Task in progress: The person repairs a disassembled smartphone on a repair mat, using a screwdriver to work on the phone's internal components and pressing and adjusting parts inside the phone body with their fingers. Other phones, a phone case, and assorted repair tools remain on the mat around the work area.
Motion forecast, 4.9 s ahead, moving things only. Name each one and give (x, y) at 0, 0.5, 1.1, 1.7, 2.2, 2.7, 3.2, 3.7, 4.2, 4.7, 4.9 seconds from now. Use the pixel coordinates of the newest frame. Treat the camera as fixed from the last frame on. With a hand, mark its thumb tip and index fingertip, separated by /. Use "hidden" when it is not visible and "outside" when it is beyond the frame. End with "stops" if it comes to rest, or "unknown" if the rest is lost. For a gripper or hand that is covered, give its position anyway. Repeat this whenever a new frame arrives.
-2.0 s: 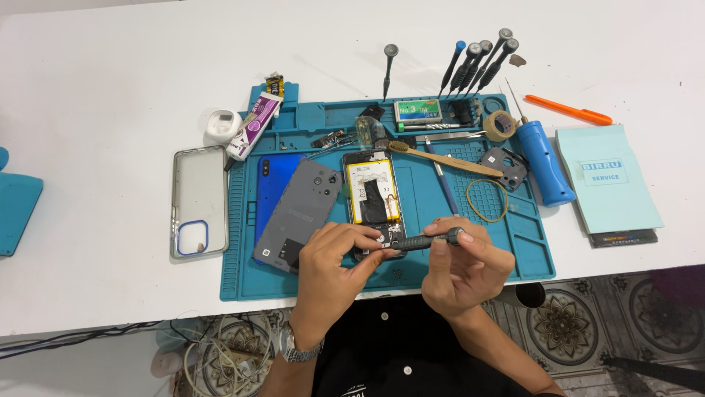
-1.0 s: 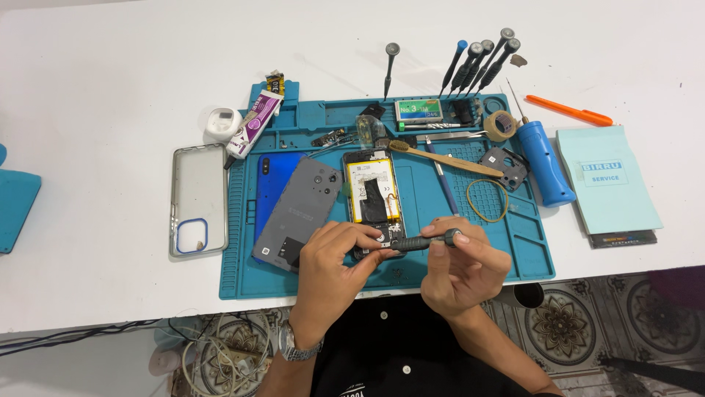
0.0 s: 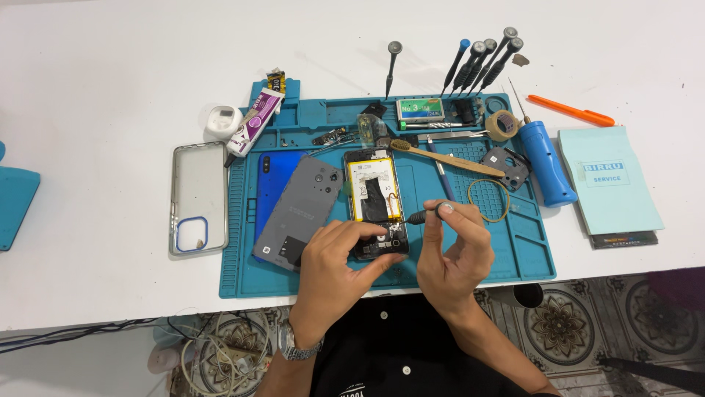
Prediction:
left hand: (400, 259)/(380, 233) (399, 254)/(381, 236) (388, 263)/(383, 210) (401, 296)/(386, 200) (405, 293)/(395, 210) (413, 303)/(396, 219) (418, 301)/(397, 210) (417, 301)/(398, 213) (418, 299)/(399, 214) (417, 299)/(400, 216) (418, 300)/(401, 219)
right hand: (428, 213)/(444, 209) (426, 214)/(440, 208) (424, 220)/(424, 195) (428, 229)/(425, 200) (427, 227)/(428, 195) (424, 228)/(430, 195) (422, 228)/(424, 199) (419, 231)/(424, 199) (419, 230)/(424, 200) (415, 228)/(425, 200) (412, 224)/(427, 199)

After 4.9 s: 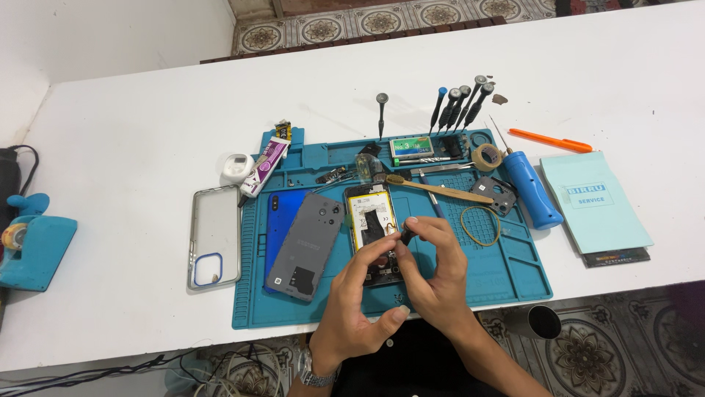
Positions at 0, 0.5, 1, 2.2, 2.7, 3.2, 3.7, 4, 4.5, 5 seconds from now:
dark grey precision screwdriver: (405, 237) (405, 258) (391, 276) (444, 253) (432, 256) (430, 255) (394, 254) (390, 252) (384, 252) (378, 251)
left hand: (407, 312)/(391, 242) (380, 299)/(377, 248) (339, 273)/(355, 245) (394, 270)/(382, 248) (397, 270)/(392, 261) (396, 271)/(388, 265) (392, 270)/(380, 263) (388, 263)/(372, 251) (385, 263)/(369, 249) (381, 262)/(365, 245)
right hand: (403, 247)/(413, 223) (409, 257)/(425, 242) (392, 268)/(400, 256) (468, 254)/(489, 245) (458, 254)/(478, 244) (453, 253)/(474, 244) (395, 259)/(414, 234) (390, 263)/(412, 243) (384, 261)/(398, 245) (377, 259)/(389, 243)

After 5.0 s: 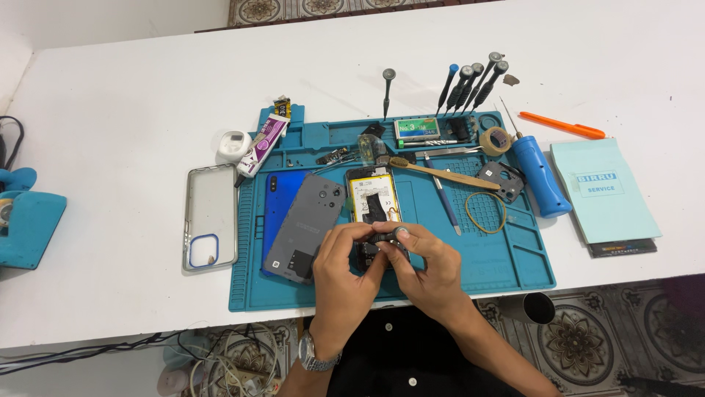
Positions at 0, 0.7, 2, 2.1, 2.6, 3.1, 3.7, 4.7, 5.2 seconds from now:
dark grey precision screwdriver: (386, 237) (368, 234) (366, 244) (367, 243) (368, 239) (365, 241) (375, 228) (379, 224) (370, 243)
left hand: (388, 248)/(372, 230) (345, 268)/(323, 218) (346, 262)/(343, 227) (347, 260)/(344, 227) (345, 256)/(346, 229) (351, 257)/(352, 230) (346, 254)/(356, 229) (357, 255)/(355, 225) (358, 253)/(359, 222)
right hand: (384, 245)/(398, 230) (382, 266)/(376, 231) (359, 288)/(369, 239) (359, 286)/(369, 238) (361, 286)/(375, 235) (362, 288)/(374, 234) (365, 284)/(387, 217) (367, 280)/(390, 213) (370, 287)/(377, 241)

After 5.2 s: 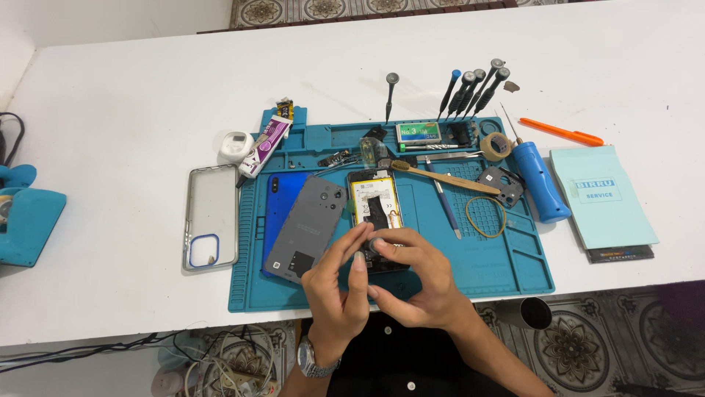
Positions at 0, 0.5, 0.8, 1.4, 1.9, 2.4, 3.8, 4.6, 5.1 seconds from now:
dark grey precision screwdriver: (370, 246) (370, 240) (370, 238) (370, 247) (371, 242) (372, 238) (373, 238) (370, 248) (402, 264)
left hand: (359, 255)/(360, 225) (360, 267)/(345, 205) (350, 259)/(338, 218) (356, 258)/(350, 226) (354, 258)/(351, 230) (349, 256)/(353, 234) (356, 255)/(357, 235) (359, 255)/(364, 231) (364, 262)/(370, 241)
right hand: (370, 289)/(378, 244) (367, 288)/(375, 235) (366, 282)/(376, 232) (371, 286)/(380, 240) (371, 283)/(378, 238) (371, 281)/(381, 237) (370, 272)/(380, 231) (367, 282)/(375, 243) (394, 263)/(407, 253)

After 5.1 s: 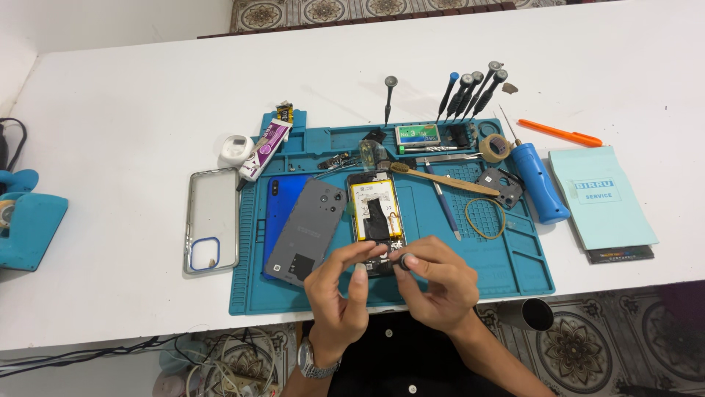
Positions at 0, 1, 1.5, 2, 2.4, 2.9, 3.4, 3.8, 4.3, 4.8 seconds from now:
dark grey precision screwdriver: (401, 266) (428, 240) (422, 252) (412, 251) (418, 249) (431, 247) (429, 248) (429, 246) (422, 241) (420, 241)
left hand: (363, 264)/(369, 243) (354, 260)/(365, 240) (354, 259)/(367, 241) (354, 258)/(367, 242) (360, 256)/(369, 243) (399, 261)/(394, 244) (397, 260)/(391, 250) (408, 269)/(392, 243) (414, 274)/(396, 246) (414, 275)/(397, 246)
right hand: (393, 265)/(406, 254) (432, 234)/(446, 228) (430, 238)/(446, 228) (412, 237)/(420, 223) (427, 234)/(440, 224) (448, 241)/(474, 242) (447, 242)/(470, 242) (443, 242)/(465, 240) (431, 235)/(445, 229) (429, 233)/(443, 229)

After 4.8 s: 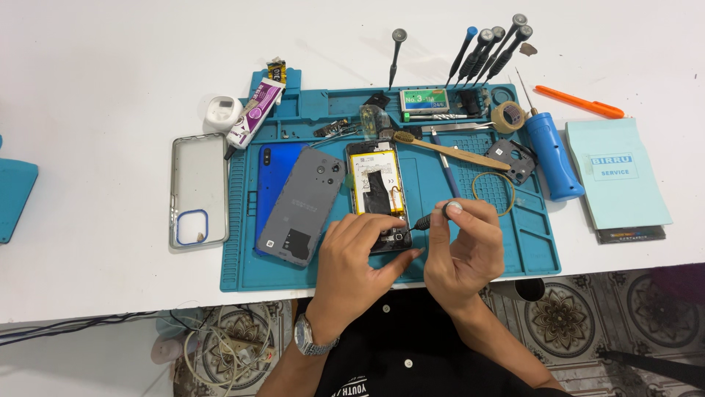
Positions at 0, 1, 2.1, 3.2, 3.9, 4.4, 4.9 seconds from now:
dark grey precision screwdriver: (427, 221) (417, 214) (408, 220) (420, 213) (427, 216) (408, 245) (460, 228)
left hand: (419, 256)/(401, 226) (424, 256)/(397, 225) (426, 293)/(383, 197) (361, 274)/(365, 201) (362, 257)/(376, 211) (363, 251)/(379, 215) (411, 259)/(406, 228)
right hand: (437, 212)/(454, 209) (423, 217)/(428, 196) (421, 247)/(412, 215) (409, 221)/(428, 193) (424, 219)/(445, 199) (403, 249)/(417, 226) (485, 219)/(510, 207)

